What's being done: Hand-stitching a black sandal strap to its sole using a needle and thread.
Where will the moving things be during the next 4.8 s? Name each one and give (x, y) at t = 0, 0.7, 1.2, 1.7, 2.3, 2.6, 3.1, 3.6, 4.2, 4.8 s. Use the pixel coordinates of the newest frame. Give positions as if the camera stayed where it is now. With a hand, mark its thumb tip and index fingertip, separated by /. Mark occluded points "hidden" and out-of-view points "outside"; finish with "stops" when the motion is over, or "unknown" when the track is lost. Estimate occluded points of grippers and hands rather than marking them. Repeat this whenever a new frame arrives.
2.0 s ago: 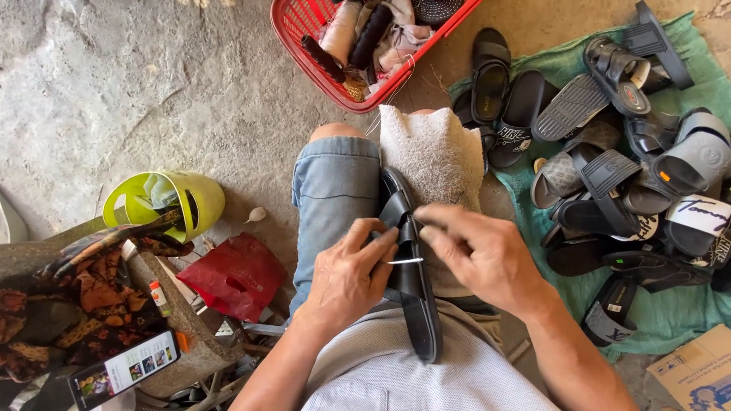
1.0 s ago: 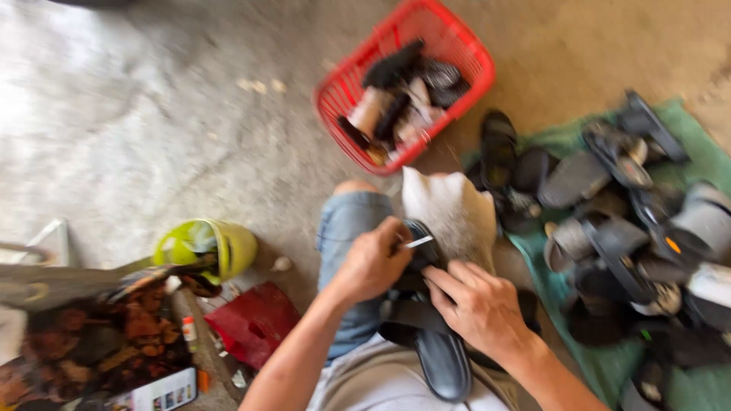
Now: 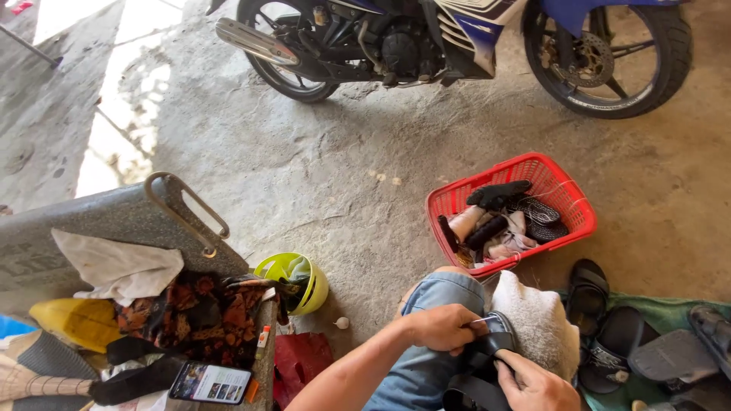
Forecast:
black strappy sandal: (484, 371) (486, 356) (506, 356) (499, 360) (480, 398) stops
stitching awl with metal needle: (471, 323) (465, 354) (456, 345) hidden hidden hidden hidden (445, 352) (446, 355) (444, 367)
thin black thread: hidden hidden hidden hidden (339, 282) (546, 356) (540, 376) (536, 390) outside outside
left hand: (477, 333)/(470, 343) (481, 360)/(484, 337) (468, 364)/(479, 333) (384, 338)/(388, 342) (304, 258)/(303, 247) (468, 357)/(474, 305) (331, 281)/(324, 263) (452, 351)/(460, 348) (456, 345)/(466, 346) (450, 357)/(470, 356)

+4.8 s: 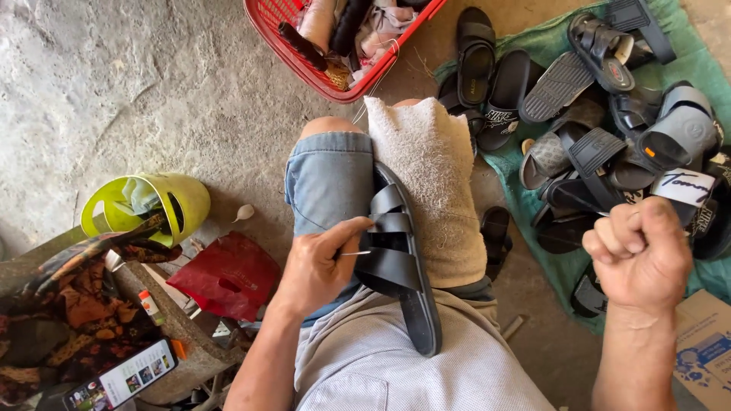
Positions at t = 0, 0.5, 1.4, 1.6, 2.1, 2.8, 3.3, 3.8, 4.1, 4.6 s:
black strappy sandal: (402, 258) (399, 254) (482, 254) (482, 251) (483, 248) (431, 252) (410, 256) (415, 251) (411, 256) (384, 266)
stitching awl with metal needle: (345, 255) (294, 213) hidden hidden hidden (350, 227) (333, 207) (338, 211) (342, 213) (349, 219)
thin black thread: (594, 213) (575, 217) (531, 225) (528, 222) (522, 219) (513, 214) (474, 215) (475, 213) (473, 215) (559, 183)
left hand: (348, 239)/(368, 226) (298, 232)/(297, 206) (398, 236)/(405, 212) (393, 231)/(407, 201) (393, 226)/(413, 193) (365, 224)/(373, 209) (344, 207)/(349, 201) (356, 209)/(361, 196) (366, 207)/(371, 200) (360, 195)/(361, 169)
right hand: (645, 209)/(634, 237) (435, 273)/(420, 267) (486, 313)/(513, 216) (484, 308)/(506, 214) (478, 309)/(505, 210) (429, 294)/(445, 215) (415, 286)/(417, 215) (420, 272)/(418, 210) (413, 279)/(412, 219) (599, 258)/(550, 172)

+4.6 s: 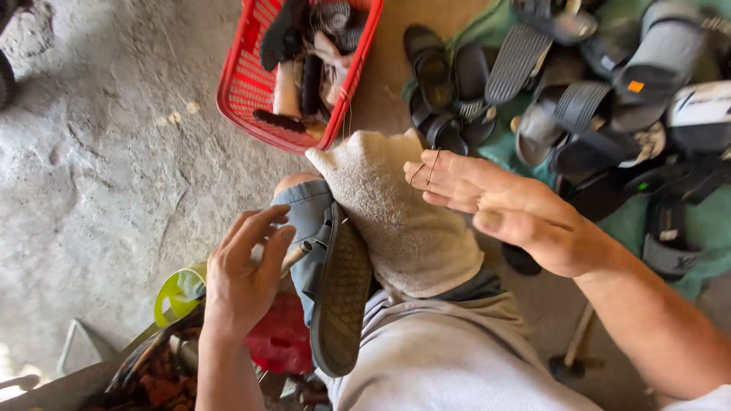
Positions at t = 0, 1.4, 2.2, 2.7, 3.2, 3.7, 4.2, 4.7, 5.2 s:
black strappy sandal: (338, 288) (339, 274) (340, 285) (352, 283) (363, 284) (354, 290) (354, 290) (345, 289) (361, 296)
stitching awl with metal needle: (294, 256) (320, 262) hidden hidden hidden (312, 296) (304, 291) (316, 271) (322, 384)
thin black thread: (425, 171) hidden (474, 173) (404, 194) (368, 220) (352, 229) (380, 287) (358, 295) hidden
left hand: (294, 233)/(294, 211) (322, 218)/(326, 221) (308, 235)/(310, 225) (326, 243)/(324, 237) (337, 251)/(334, 243) (329, 293)/(300, 300) (306, 285)/(299, 307) (314, 268)/(311, 251) (327, 363)/(315, 397)
right hand: (475, 227)/(426, 163) (392, 267)/(368, 201) (557, 128)/(544, 127) (368, 228)/(352, 214) (383, 226)/(366, 219) (365, 235)/(349, 210) (407, 293)/(399, 300) (351, 388)/(348, 289) (375, 375)/(370, 285)

